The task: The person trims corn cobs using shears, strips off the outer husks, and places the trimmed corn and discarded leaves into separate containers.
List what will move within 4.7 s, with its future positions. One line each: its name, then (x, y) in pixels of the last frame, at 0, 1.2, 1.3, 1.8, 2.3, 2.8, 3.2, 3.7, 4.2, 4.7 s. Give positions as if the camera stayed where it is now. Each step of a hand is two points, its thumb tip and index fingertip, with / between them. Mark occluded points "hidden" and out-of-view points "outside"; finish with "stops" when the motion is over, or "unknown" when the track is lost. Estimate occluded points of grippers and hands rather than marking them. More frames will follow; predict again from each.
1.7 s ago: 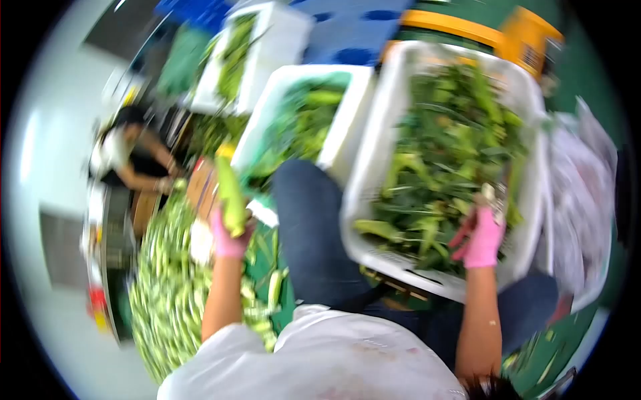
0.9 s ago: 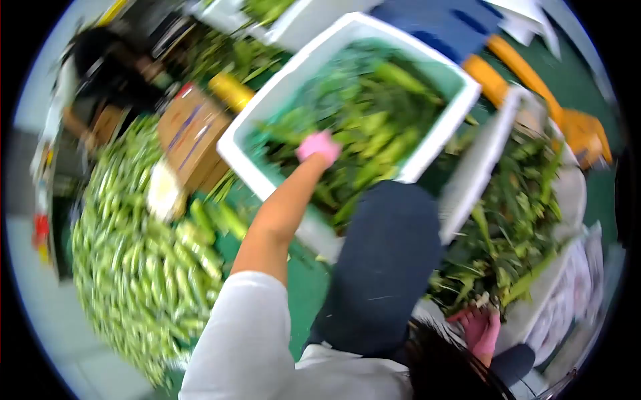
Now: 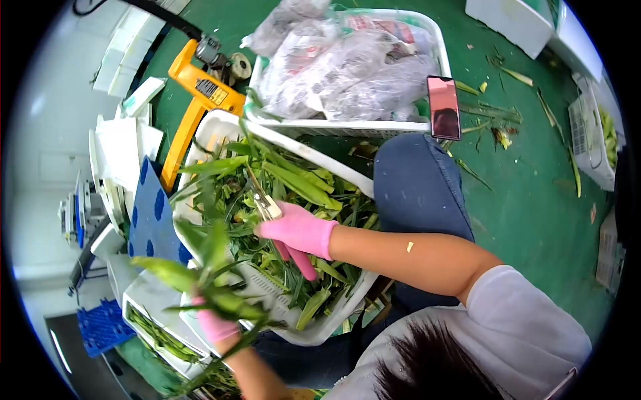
pruning shears with red handles: (268, 208) (261, 239) (264, 240) (278, 256) (265, 225) (264, 258) (270, 247) (273, 267) (277, 286) (280, 297)
green corn cob: (195, 284) (212, 242) (221, 246) (243, 254) (226, 272) (253, 271) (232, 261) (250, 289) (234, 303) (236, 322)
left hand: (195, 288)/(206, 275) (238, 261)/(207, 243) (244, 266)/(208, 246) (254, 284)/(239, 257) (236, 278)/(229, 254) (258, 284)/(246, 265) (238, 281)/(219, 271) (205, 288)/(218, 271) (221, 293)/(210, 282) (227, 328)/(251, 300)
right hand: (260, 230)/(266, 226) (270, 259)/(249, 214) (275, 260)/(253, 217) (285, 269)/(283, 251) (261, 251)/(265, 257) (293, 275)/(289, 253) (268, 272)/(263, 261) (284, 285)/(269, 267) (284, 305)/(264, 273) (288, 325)/(261, 287)

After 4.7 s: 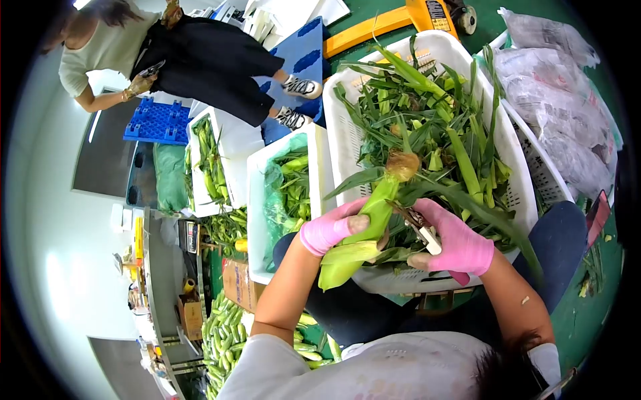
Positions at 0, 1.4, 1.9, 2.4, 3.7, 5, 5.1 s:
pruning shears with red handles: (425, 233) (501, 174) (546, 154) (477, 182) (521, 170) (446, 219) (424, 236)
green corn cob: (369, 220) (458, 195) (494, 189) (425, 196) (434, 191) (265, 315) (261, 317)
left hand: (367, 220)/(394, 211) (437, 193)/(430, 187) (432, 215)/(423, 160) (417, 201)/(410, 168) (372, 169)/(433, 160) (257, 295)/(250, 297) (259, 267)/(259, 261)
right hand: (411, 265)/(410, 208) (464, 193)/(479, 144) (514, 166)/(527, 121) (454, 202)/(453, 190) (519, 197)/(514, 167) (448, 204)/(442, 208) (433, 226)/(424, 228)

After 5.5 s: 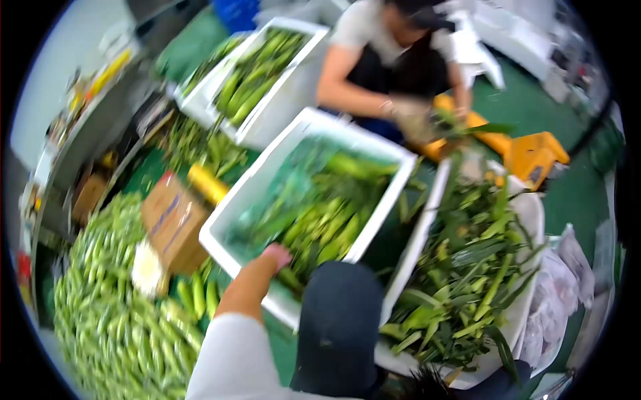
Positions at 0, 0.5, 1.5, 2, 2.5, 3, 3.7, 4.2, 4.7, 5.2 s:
pruning shears with red handles: (478, 350) (507, 363) (515, 338) (514, 337) (521, 335) (498, 332) (503, 334) (473, 346) (464, 336) (456, 348)
green corn cob: hidden (334, 186) (438, 274) (424, 279) (453, 268) (454, 267) (420, 286) (415, 309) (204, 292) (221, 300)
left hand: (277, 270)/(285, 261) (358, 192)/(346, 162) (507, 332)/(511, 299) (508, 334)/(502, 304) (515, 264)/(508, 259) (516, 286)/(512, 267) (497, 302)/(489, 292) (464, 355)/(466, 318) (180, 295)/(192, 288) (307, 258)/(305, 259)
right hand: (438, 361)/(420, 346) (488, 381)/(489, 347) (511, 356)/(507, 324) (508, 346)/(502, 341) (515, 344)/(512, 331) (491, 336)/(493, 324) (496, 344)/(502, 321) (462, 355)/(476, 331) (486, 330)/(462, 329) (481, 340)/(461, 335)

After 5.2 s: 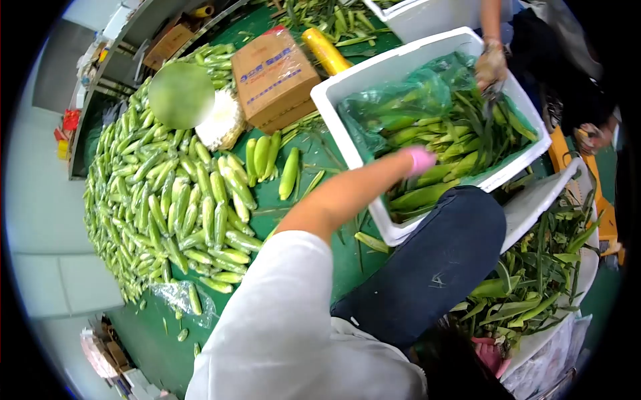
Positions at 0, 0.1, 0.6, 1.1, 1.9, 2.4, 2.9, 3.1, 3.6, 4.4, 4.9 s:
pruning shears with red handles: (489, 343) (493, 346) (528, 348) (531, 350) (532, 350) (525, 358) (521, 358) (513, 358) (520, 355) (525, 363) (531, 367)
green corn cob: hidden hidden (471, 141) (549, 302) (529, 310) (545, 298) (530, 300) (514, 309) (522, 300) (524, 309) (530, 314)
left hand: (422, 170)/(416, 170) (415, 200)/(409, 192) (475, 177)/(468, 161) (534, 334)/(563, 314) (536, 331)/(553, 324) (559, 330)/(562, 308) (521, 349)/(547, 315) (511, 348)/(538, 329) (555, 312)/(544, 317) (549, 343)/(541, 323) (545, 359)/(545, 326)
right hand: (509, 350)/(500, 334) (509, 351)/(500, 336) (521, 356)/(531, 329) (521, 357)/(544, 335) (522, 355)/(540, 344) (518, 358)/(534, 350) (509, 367)/(532, 342) (502, 365)/(530, 345) (506, 370)/(516, 345) (516, 370)/(529, 347) (519, 378)/(518, 369)

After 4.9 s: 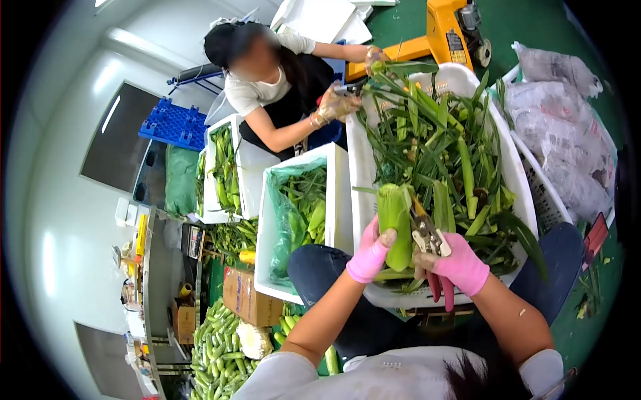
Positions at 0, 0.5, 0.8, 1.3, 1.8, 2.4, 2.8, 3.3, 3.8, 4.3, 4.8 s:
pruning shears with red handles: (429, 236) (445, 224) (451, 209) (415, 259) (466, 225) (491, 205) (468, 217) (412, 247) (412, 258) (432, 252) (412, 233)
green corn cob: (395, 226) (405, 220) (382, 224) (372, 218) (422, 237) (419, 229) (422, 231) (242, 296) (293, 321) (293, 321) hidden
green corn cob: hidden hidden hidden hidden hidden hidden hidden hidden hidden (305, 248) (326, 183)
left hand: (390, 232)/(404, 210) (385, 204)/(414, 209) (355, 228)/(377, 207) (385, 227)/(367, 205) (432, 248)/(424, 206) (382, 230)/(404, 236) (415, 246)/(411, 250) (227, 313)/(232, 308) (279, 267)/(278, 263) (307, 254)/(307, 258) (324, 216)/(306, 184)
right hand: (418, 261)/(418, 257) (431, 232)/(428, 237) (440, 210)/(440, 215) (405, 276)/(403, 268) (442, 234)/(441, 223) (473, 219)/(464, 210) (447, 235)/(445, 214) (429, 229)/(404, 240) (427, 240)/(413, 248) (444, 242)/(430, 244) (394, 254)/(409, 210)

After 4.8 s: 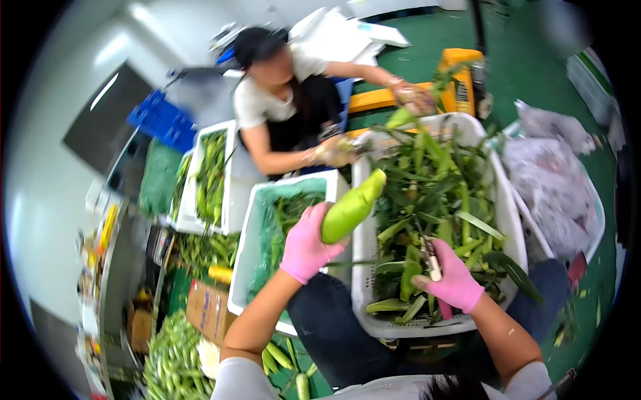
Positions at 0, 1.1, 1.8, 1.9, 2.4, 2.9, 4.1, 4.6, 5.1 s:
pruning shears with red handles: (432, 264) (455, 266) (475, 249) (474, 253) (448, 287) (451, 274) (460, 283) (445, 277) (438, 265)
green corn cob: (352, 208) (412, 262) (377, 253) (380, 253) (385, 287) (366, 283) (274, 353) (274, 353) hidden
green corn cob: hidden hidden hidden hidden hidden hidden (329, 252) (316, 233) (272, 243)
left hand: (344, 241)/(330, 206) (405, 269)/(431, 244) (374, 238)/(400, 231) (384, 242)/(399, 241) (404, 289)/(413, 283) (382, 303)/(395, 276) (310, 265)/(309, 264) (323, 240)/(327, 244) (257, 235)/(287, 219)
right hand: (415, 283)/(428, 243) (449, 283)/(453, 250) (468, 260)/(481, 233) (464, 266)/(479, 235) (441, 317)/(434, 270) (441, 298)/(438, 289) (463, 267)/(441, 277) (457, 268)/(436, 273) (432, 292)/(421, 265)

